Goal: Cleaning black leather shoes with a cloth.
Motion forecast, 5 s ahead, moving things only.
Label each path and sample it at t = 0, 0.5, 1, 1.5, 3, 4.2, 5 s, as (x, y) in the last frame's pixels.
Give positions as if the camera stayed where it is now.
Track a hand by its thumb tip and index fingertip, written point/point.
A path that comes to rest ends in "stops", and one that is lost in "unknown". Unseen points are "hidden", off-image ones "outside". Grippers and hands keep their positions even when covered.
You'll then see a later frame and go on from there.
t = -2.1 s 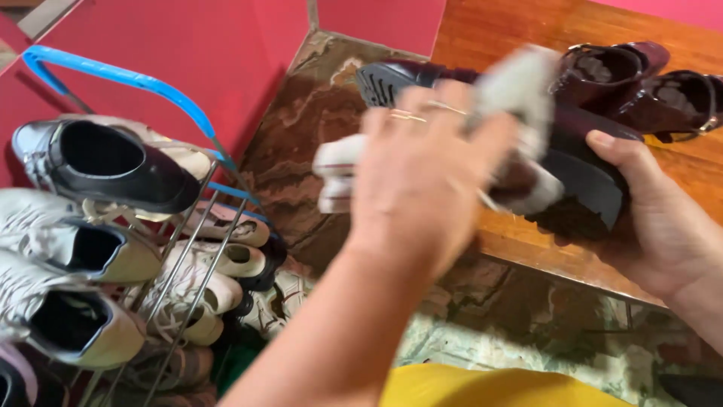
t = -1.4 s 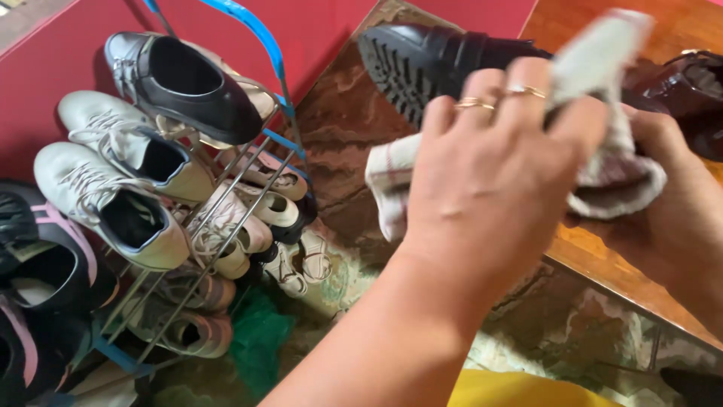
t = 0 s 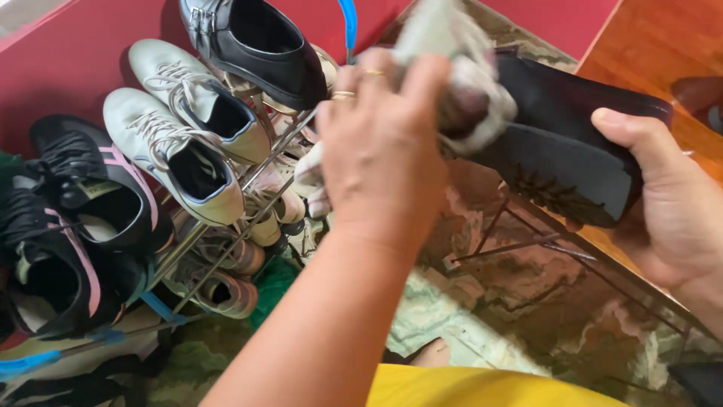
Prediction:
black leather loafer: (525, 133) (521, 135) (534, 164) (467, 113) (539, 138) (565, 141) (549, 161)
white cloth with pink stripes: (435, 90) (434, 98) (491, 101) (575, 133) (431, 62) (405, 60) (430, 104)
left hand: (439, 125)/(464, 80) (429, 118)/(453, 94) (470, 117)/(495, 75) (548, 141)/(554, 91) (427, 121)/(437, 57) (410, 100)/(388, 57) (420, 130)/(419, 98)
right hand: (607, 118)/(567, 132) (606, 131)/(561, 143) (612, 147)/(580, 146) (587, 162)/(578, 157) (619, 159)/(599, 155) (685, 174)/(641, 156) (655, 182)/(635, 173)

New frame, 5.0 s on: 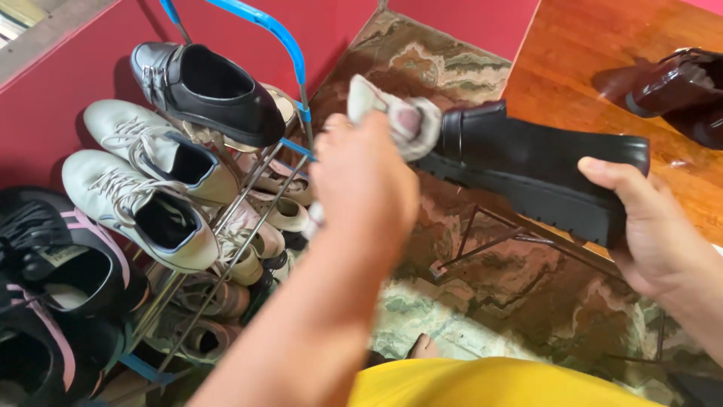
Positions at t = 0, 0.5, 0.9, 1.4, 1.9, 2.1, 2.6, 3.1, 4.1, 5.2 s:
black leather loafer: (503, 162) (514, 167) (508, 169) (511, 177) (508, 192) (493, 191) (479, 192) (472, 193) (515, 228) (494, 214)
white cloth with pink stripes: (384, 130) (419, 126) (413, 129) (414, 137) (439, 140) (377, 129) (387, 138) (375, 116) (482, 172) (444, 177)
left hand: (380, 155)/(374, 125) (420, 153)/(410, 129) (415, 150)/(402, 130) (414, 164)/(409, 144) (428, 164)/(418, 144) (387, 143)/(374, 118) (385, 151)/(378, 134) (365, 137)/(371, 124) (453, 188)/(470, 167) (436, 216)/(436, 161)
right hand: (594, 167)/(578, 161) (590, 173)/(574, 172) (583, 172)/(575, 168) (567, 187)/(579, 174) (553, 211)/(573, 186) (550, 218)/(565, 175) (535, 238)/(546, 173) (540, 255)/(519, 205) (540, 269)/(535, 199) (512, 249)/(596, 100)

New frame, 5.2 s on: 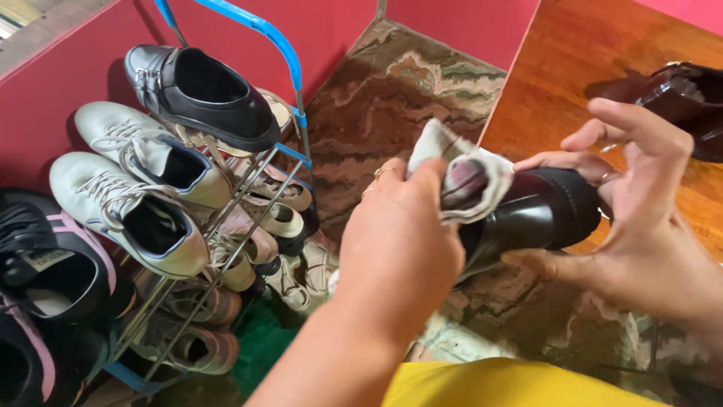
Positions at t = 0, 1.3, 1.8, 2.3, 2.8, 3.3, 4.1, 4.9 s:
black leather loafer: (497, 220) (551, 158) (503, 191) (467, 199) (474, 198) (457, 253) (440, 217) (412, 198)
white cloth with pink stripes: (446, 183) (476, 185) (449, 144) (410, 169) (424, 174) (462, 152) (342, 164) (343, 185)
left hand: (438, 222)/(438, 167) (495, 203)/(466, 152) (432, 182)/(448, 126) (411, 223)/(412, 166) (447, 223)/(445, 178) (444, 185)/(469, 136) (352, 201)/(337, 151) (359, 210)/(354, 175)
right hand: (515, 256)/(599, 108) (533, 211)/(552, 75) (494, 221)/(539, 79) (478, 223)/(551, 80) (474, 226)/(532, 79) (470, 224)/(551, 48) (473, 150)/(455, 153) (447, 187)/(408, 196)

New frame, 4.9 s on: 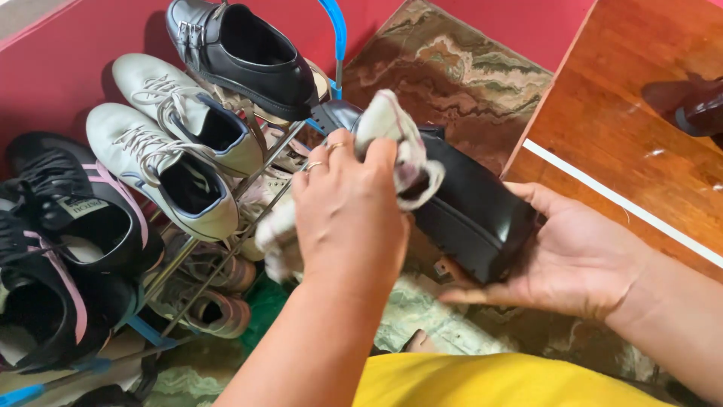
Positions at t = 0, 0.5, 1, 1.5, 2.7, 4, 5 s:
black leather loafer: (446, 192) (460, 193) (470, 204) (471, 188) (453, 179) (444, 205) (420, 201)
white cloth with pink stripes: (378, 170) (399, 174) (425, 156) (415, 169) (426, 195) (315, 110) (293, 123)
left hand: (391, 199)/(391, 161) (396, 191)/(408, 173) (417, 178)/(432, 161) (402, 203)/(425, 169) (412, 227)/(426, 192) (312, 140)/(319, 113) (295, 141)/(295, 129)
right hand: (486, 185)/(443, 190) (507, 186)/(463, 199) (519, 172)/(467, 193) (524, 165)/(472, 185) (521, 211)/(477, 223) (510, 254)/(508, 253) (502, 251)/(501, 247)

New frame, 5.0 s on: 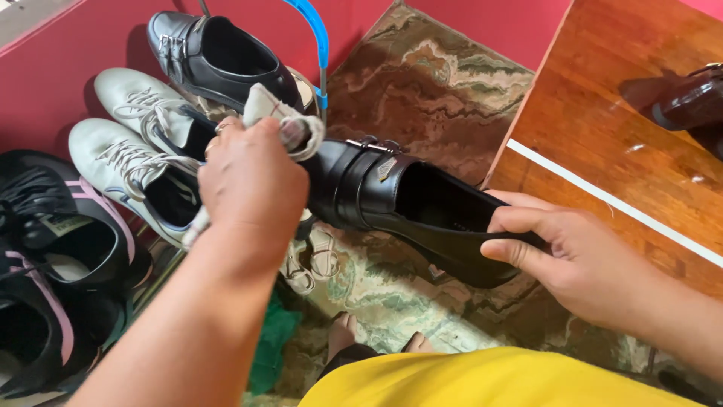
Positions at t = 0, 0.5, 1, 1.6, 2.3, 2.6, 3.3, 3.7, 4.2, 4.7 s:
black leather loafer: (407, 207) (411, 203) (407, 202) (400, 224) (388, 252) (398, 260) (440, 254) (440, 261) (431, 248) (415, 242)
white cloth with pink stripes: (273, 136) (283, 135) (273, 142) (332, 164) (385, 184) (400, 201) (430, 223) (389, 209) (400, 210) (372, 195)
left hand: (277, 154)/(276, 142) (284, 163)/(284, 147) (276, 163)/(277, 142) (331, 160)/(325, 152) (415, 188)/(412, 186) (413, 191)/(404, 187) (436, 193)/(417, 192) (415, 210)/(405, 209) (399, 248)/(397, 210) (364, 223)/(365, 195)
right hand: (491, 253)/(490, 249) (496, 253)/(494, 243) (502, 254)/(503, 241) (529, 239)/(504, 225) (491, 271)/(478, 258) (507, 280)/(480, 265) (507, 273)/(485, 265) (487, 278)/(464, 251) (477, 231)/(475, 230) (486, 209)/(463, 224)

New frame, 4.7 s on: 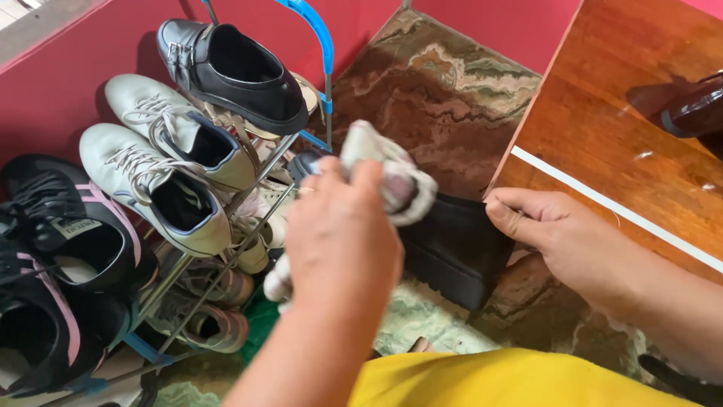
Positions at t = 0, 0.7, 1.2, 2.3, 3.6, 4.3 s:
black leather loafer: (418, 235) (406, 194) (477, 223) (457, 196) (474, 196) (463, 191)
white cloth with pink stripes: (378, 187) (395, 261) (446, 282) (404, 214) (435, 201) (387, 182)
left hand: (370, 214)/(372, 187) (476, 231)/(454, 211) (526, 315)/(526, 291) (392, 254)/(421, 204) (393, 243)/(404, 183) (379, 236)/(380, 164)
right hand: (488, 205)/(465, 220) (499, 207)/(466, 218) (496, 233)/(455, 241) (471, 244)/(463, 239) (484, 244)/(478, 244) (484, 251)/(485, 243)

